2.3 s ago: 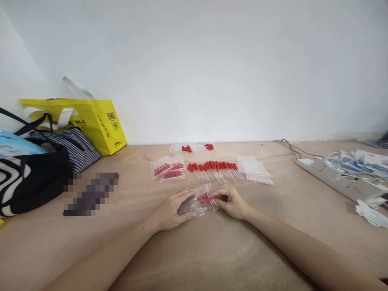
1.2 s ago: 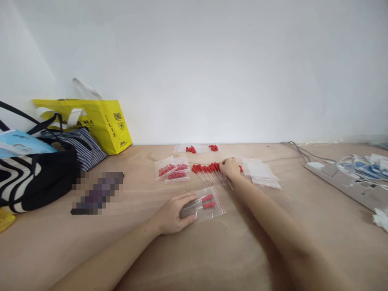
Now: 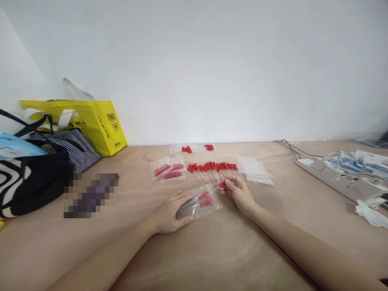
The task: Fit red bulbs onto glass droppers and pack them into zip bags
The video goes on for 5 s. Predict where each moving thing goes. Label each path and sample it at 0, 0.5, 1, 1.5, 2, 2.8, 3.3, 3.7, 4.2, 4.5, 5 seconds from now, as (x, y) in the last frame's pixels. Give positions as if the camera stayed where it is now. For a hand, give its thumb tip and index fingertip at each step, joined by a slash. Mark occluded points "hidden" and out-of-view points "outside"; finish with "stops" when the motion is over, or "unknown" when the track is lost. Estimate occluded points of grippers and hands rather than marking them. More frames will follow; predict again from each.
glass dropper with red bulb: (213, 190) (201, 198) (195, 201) hidden hidden hidden hidden hidden hidden hidden hidden
glass dropper with red bulb: hidden hidden hidden (217, 172) (229, 177) (207, 202) (199, 206) (197, 207) hidden hidden hidden
glass dropper with red bulb: hidden hidden hidden hidden hidden hidden hidden hidden (219, 172) (224, 171) (221, 191)
right hand: (225, 179)/(227, 181) (208, 199)/(207, 199) (212, 186)/(209, 189) (211, 163)/(213, 164) (235, 160)/(234, 164) (219, 193)/(221, 192) (210, 205)/(211, 201) (212, 190)/(215, 190) (211, 162)/(213, 164) (231, 155)/(230, 154) (230, 178)/(230, 178)

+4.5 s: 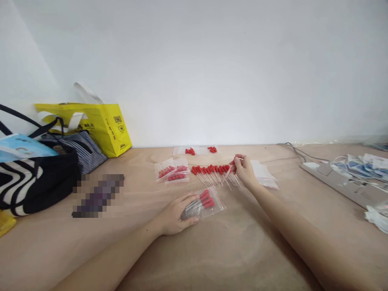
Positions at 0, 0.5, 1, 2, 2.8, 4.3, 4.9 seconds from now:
clear zip bag: (202, 205) (203, 204) (201, 204) (201, 204) (201, 209) (197, 198) (199, 196)
glass dropper with red bulb: (228, 173) (225, 193) (207, 203) (202, 207) hidden hidden hidden
left hand: (197, 219)/(199, 197) (196, 219)/(199, 194) (197, 219)/(200, 194) (196, 218)/(200, 196) (187, 206)/(201, 200) (187, 210)/(192, 209) (192, 206)/(198, 205)
right hand: (235, 157)/(234, 156) (234, 180)/(234, 181) (219, 202)/(215, 198) (216, 214)/(216, 210) (222, 200)/(220, 195) (213, 206)/(213, 207) (211, 205)/(214, 207)

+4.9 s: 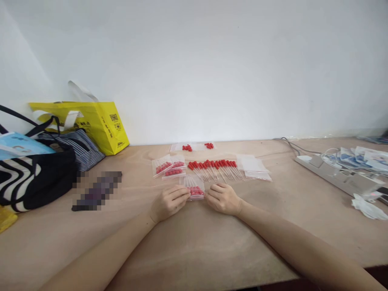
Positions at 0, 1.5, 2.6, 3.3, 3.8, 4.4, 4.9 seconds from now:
clear zip bag: (193, 188) (189, 191) (172, 160) stops
clear zip bag: hidden hidden (252, 164) (251, 164) (191, 189) (190, 195) (188, 200)
left hand: (187, 199)/(193, 198) (192, 193)/(184, 182) (173, 152)/(169, 151) (187, 193)/(189, 193) (183, 191)/(186, 186) unknown
right hand: (206, 198)/(208, 200) (203, 208)/(202, 206) (245, 168)/(242, 169) (243, 168)/(242, 171) (203, 208)/(203, 211) (217, 204)/(210, 201) (211, 216)/(205, 206)

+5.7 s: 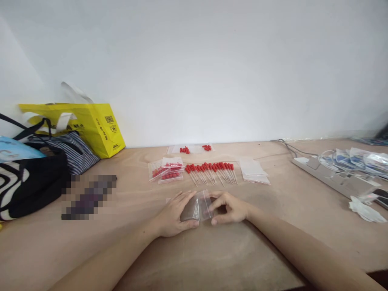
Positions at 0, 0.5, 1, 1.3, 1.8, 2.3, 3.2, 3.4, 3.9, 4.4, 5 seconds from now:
clear zip bag: (192, 207) (195, 208) (195, 207) (195, 207) (193, 206) (199, 206) stops
glass dropper with red bulb: hidden (226, 173) (232, 170) (222, 188) (200, 203) (201, 204) (197, 210) (197, 209) (197, 209) (196, 209) hidden
glass dropper with red bulb: hidden hidden hidden hidden hidden (234, 172) (235, 172) (235, 172) (227, 192) (206, 203) (197, 206)
right hand: (212, 226)/(204, 217) (222, 164)/(224, 164) (231, 158)/(231, 157) (232, 172)/(232, 172) (206, 201)/(211, 198) (212, 200)/(214, 197) unknown

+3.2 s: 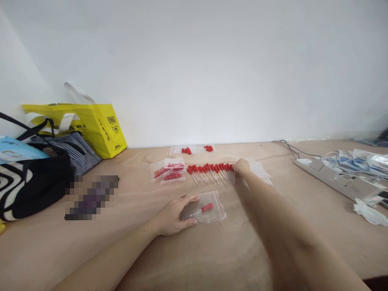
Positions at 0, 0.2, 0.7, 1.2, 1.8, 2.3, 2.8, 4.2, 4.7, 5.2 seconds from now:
glass dropper with red bulb: (237, 173) (237, 172) (230, 193) (209, 205) (201, 207) hidden hidden hidden hidden hidden
glass dropper with red bulb: hidden hidden hidden hidden hidden (232, 174) (237, 179) (200, 208) hidden hidden

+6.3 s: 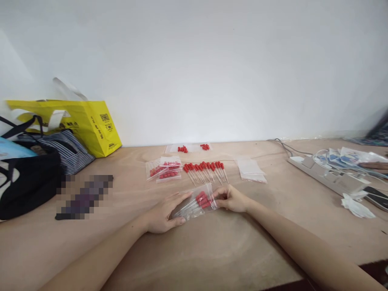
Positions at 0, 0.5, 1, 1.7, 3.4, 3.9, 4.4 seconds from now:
glass dropper with red bulb: (201, 201) (196, 202) (194, 205) (194, 206) hidden hidden hidden
glass dropper with red bulb: (224, 171) (224, 171) (224, 171) (224, 171) (225, 172) (228, 169) (223, 186)
right hand: (212, 205)/(210, 203) (207, 199)/(205, 198) (206, 211)/(204, 201) (208, 209)/(205, 199) (221, 166)/(225, 166) (225, 156)/(226, 162) (230, 170)/(231, 170)

